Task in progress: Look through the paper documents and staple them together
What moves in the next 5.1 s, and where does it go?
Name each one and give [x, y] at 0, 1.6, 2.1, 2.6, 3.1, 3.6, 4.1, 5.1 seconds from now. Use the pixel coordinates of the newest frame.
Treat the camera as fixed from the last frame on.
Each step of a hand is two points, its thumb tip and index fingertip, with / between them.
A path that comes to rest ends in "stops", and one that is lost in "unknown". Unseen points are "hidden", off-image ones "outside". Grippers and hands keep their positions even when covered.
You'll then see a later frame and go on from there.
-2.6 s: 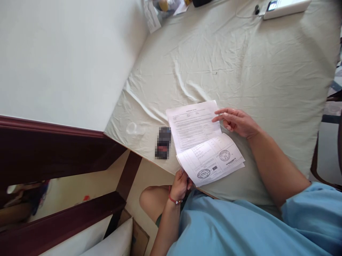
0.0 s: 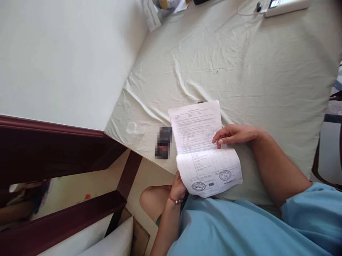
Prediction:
stack of white paper documents: [203, 148] [206, 154] [212, 161] [209, 159] [189, 151] [192, 156] [203, 152] [211, 161]
right hand: [220, 145]/[214, 145] [228, 162]/[219, 165] [229, 164]/[229, 165] [224, 147]/[204, 139] [223, 115]/[217, 111] [219, 148]/[203, 142] [214, 128]/[212, 124] [201, 120]/[192, 112]

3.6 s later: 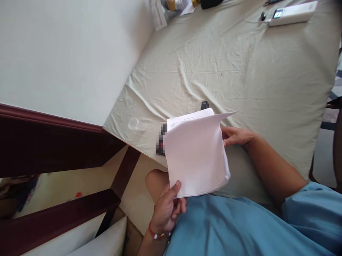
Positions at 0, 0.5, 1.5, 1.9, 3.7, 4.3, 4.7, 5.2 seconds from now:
stack of white paper documents: [196, 153] [207, 150] [214, 159] [219, 161] [227, 161] [231, 167] [224, 152] [204, 151]
left hand: [180, 180]/[181, 192] [195, 183]/[198, 194] [188, 139]/[192, 137] [190, 140]/[195, 137] [206, 133]/[206, 136] [209, 141]/[208, 149] [194, 135]/[196, 138] [182, 157]/[186, 153]
right hand: [224, 146]/[207, 139] [219, 126]/[216, 123] [208, 118]/[198, 110] [192, 128]/[195, 132] [212, 122]/[200, 119] [250, 123]/[251, 109] [254, 142]/[244, 137] [220, 129]/[220, 133]

